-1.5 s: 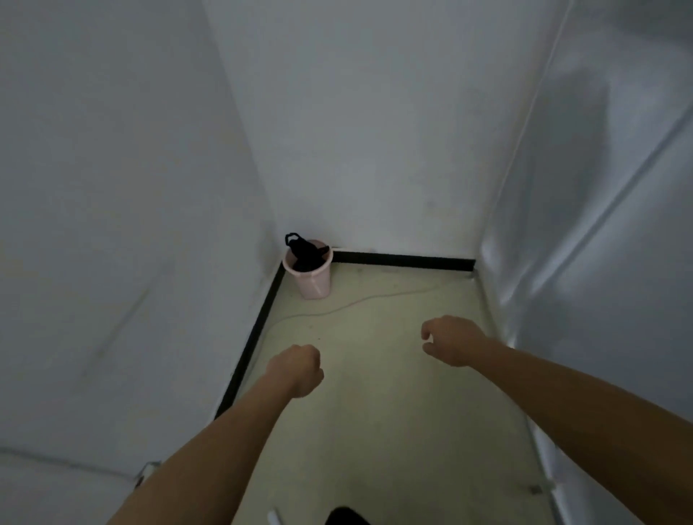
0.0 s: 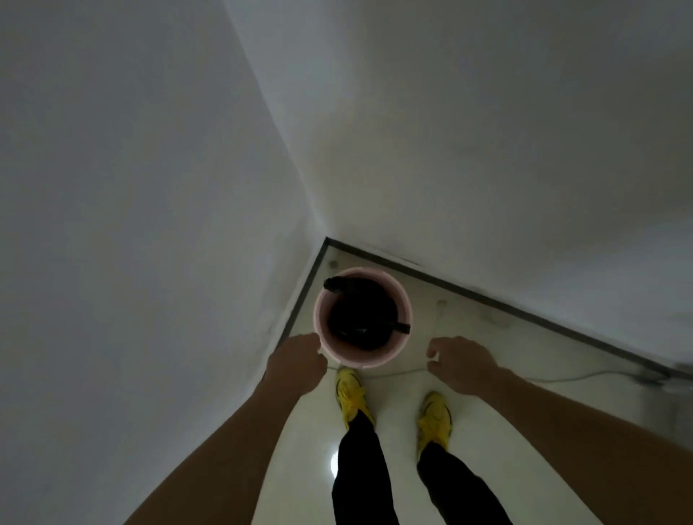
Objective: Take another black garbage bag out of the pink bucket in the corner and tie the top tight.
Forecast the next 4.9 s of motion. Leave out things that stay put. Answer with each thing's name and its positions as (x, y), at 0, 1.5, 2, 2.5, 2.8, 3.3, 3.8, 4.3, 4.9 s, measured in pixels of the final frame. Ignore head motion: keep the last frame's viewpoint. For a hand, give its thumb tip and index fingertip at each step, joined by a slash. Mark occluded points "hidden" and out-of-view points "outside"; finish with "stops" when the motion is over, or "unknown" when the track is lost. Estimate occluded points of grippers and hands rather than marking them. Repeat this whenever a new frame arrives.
black garbage bag: (362, 314) (367, 348) (335, 524) outside outside (388, 471) (387, 464) (383, 466) (384, 473)
left hand: (321, 352)/(319, 338) (317, 370)/(311, 402) outside outside outside (359, 489)/(333, 447) (359, 477)/(362, 465) (355, 478)/(365, 468) (359, 475)/(360, 492)
right hand: (429, 359)/(430, 353) (430, 381)/(453, 395) outside outside (432, 512)/(442, 504) (400, 469)/(426, 434) (416, 442)/(406, 436) (428, 456)/(410, 445) (412, 448)/(399, 457)

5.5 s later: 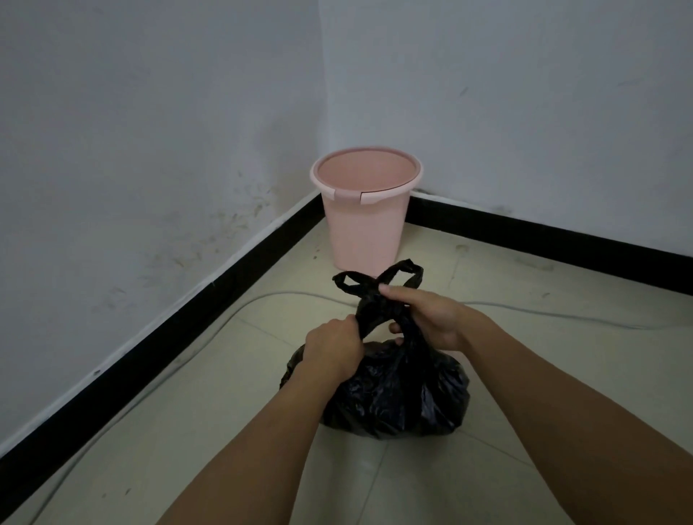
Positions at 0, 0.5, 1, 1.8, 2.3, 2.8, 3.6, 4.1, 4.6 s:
black garbage bag: (390, 388) (389, 389) (390, 387) (388, 389) (388, 390) (373, 367) (372, 406) (367, 411) (375, 407)
left hand: (357, 330)/(349, 325) (360, 339)/(357, 333) (375, 342)/(374, 347) (375, 334)/(362, 333) (341, 325)/(353, 319) (295, 315)/(296, 302) (352, 373)/(331, 370) (355, 373)/(339, 386) (364, 373)/(351, 371)
right hand: (375, 294)/(370, 310) (369, 277)/(367, 306) (403, 280)/(395, 288) (394, 309)/(401, 301) (385, 302)/(390, 308) (445, 287)/(435, 291) (454, 292)/(443, 314) (392, 318)/(388, 317) (401, 306)/(394, 316)

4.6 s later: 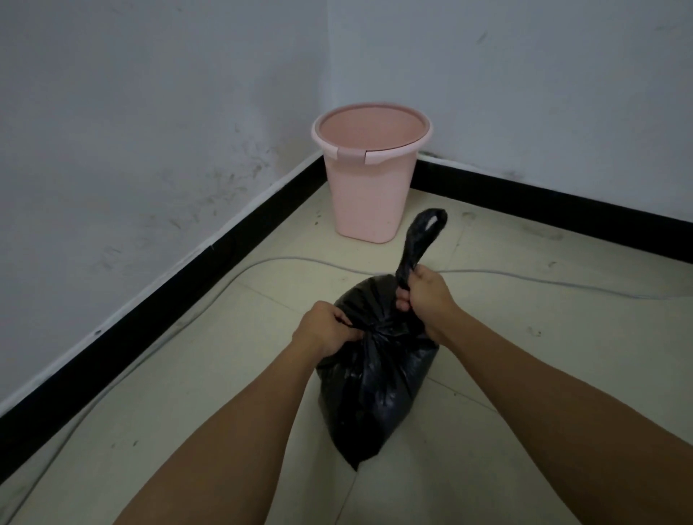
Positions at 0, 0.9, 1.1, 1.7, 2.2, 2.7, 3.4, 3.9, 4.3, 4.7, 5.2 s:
black garbage bag: (376, 368) (371, 383) (354, 371) (361, 378) (350, 373) (372, 383) (389, 417) (394, 399) (397, 387) (389, 379) (383, 364)
left hand: (365, 335)/(353, 334) (342, 285)/(335, 293) (314, 290)/(318, 284) (352, 322)/(363, 312) (348, 322)/(358, 320) (362, 332)/(375, 325) (412, 344)/(405, 331) (376, 325)/(385, 327) (380, 318)/(379, 327) (359, 328)/(352, 337) (328, 358)/(327, 354)
right hand: (405, 269)/(398, 279) (371, 296)/(370, 312) (376, 292)/(380, 320) (383, 286)/(371, 298) (392, 309)/(394, 308) (407, 303)/(405, 306) (437, 275)/(439, 282) (448, 284)/(453, 283) (453, 277)/(462, 279) (464, 276)/(471, 281) (428, 307)/(437, 318)

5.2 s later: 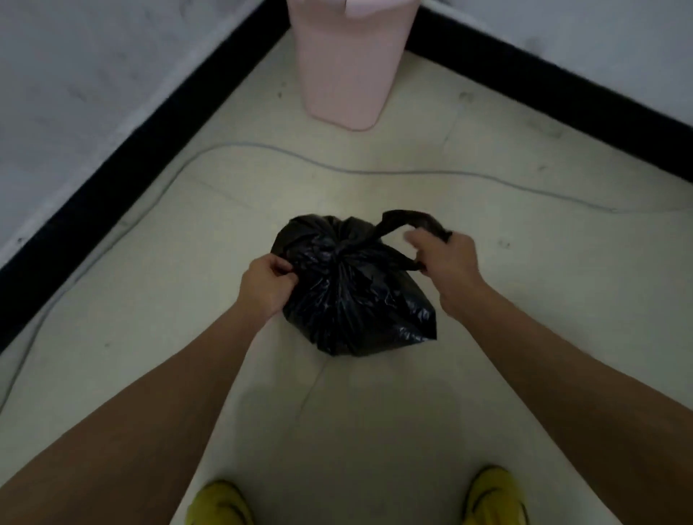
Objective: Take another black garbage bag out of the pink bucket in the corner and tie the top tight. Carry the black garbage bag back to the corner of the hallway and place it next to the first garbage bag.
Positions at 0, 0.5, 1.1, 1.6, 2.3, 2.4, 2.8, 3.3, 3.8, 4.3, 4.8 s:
black garbage bag: (352, 290) (256, 269) hidden hidden hidden hidden hidden hidden hidden hidden hidden
left hand: (294, 278)/(293, 274) (57, 410)/(76, 390) unknown
right hand: (406, 235)/(415, 249) (319, 294)/(366, 298) unknown

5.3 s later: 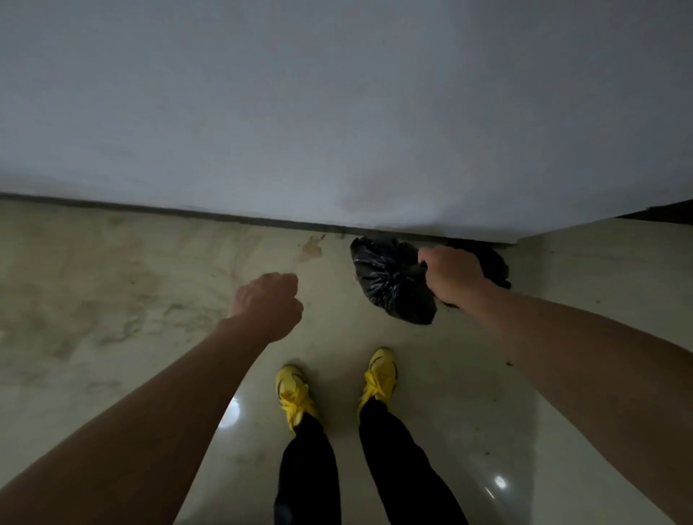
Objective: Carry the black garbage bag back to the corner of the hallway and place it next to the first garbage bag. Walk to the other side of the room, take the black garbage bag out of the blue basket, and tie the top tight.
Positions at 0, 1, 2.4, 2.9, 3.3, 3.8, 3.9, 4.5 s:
black garbage bag: (392, 279) (369, 280) hidden hidden hidden hidden hidden hidden
left hand: (296, 292)/(293, 287) (251, 334)/(250, 323) unknown
right hand: (434, 265)/(426, 263) (378, 290)/(376, 285) unknown

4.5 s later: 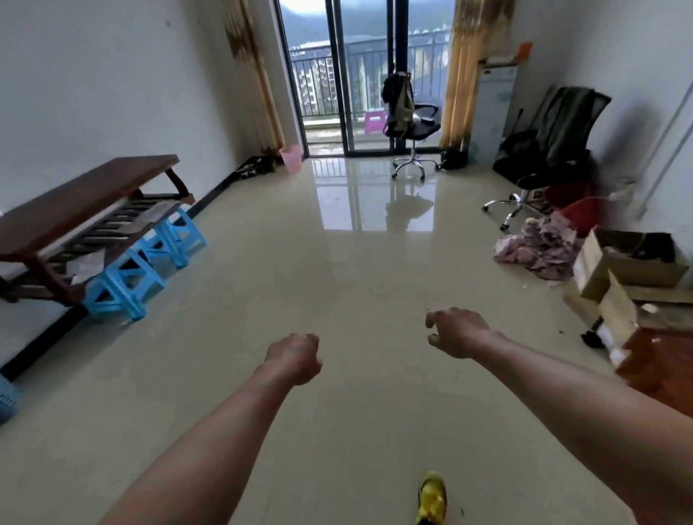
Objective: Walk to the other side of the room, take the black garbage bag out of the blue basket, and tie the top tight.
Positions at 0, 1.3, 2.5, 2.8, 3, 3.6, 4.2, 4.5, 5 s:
left hand: (318, 356)/(313, 351) (245, 174)/(245, 178) (8, 259)/(6, 266) outside outside outside outside outside outside
right hand: (429, 334)/(426, 322) (286, 160)/(285, 161) (38, 235)/(35, 240) outside outside outside outside outside outside

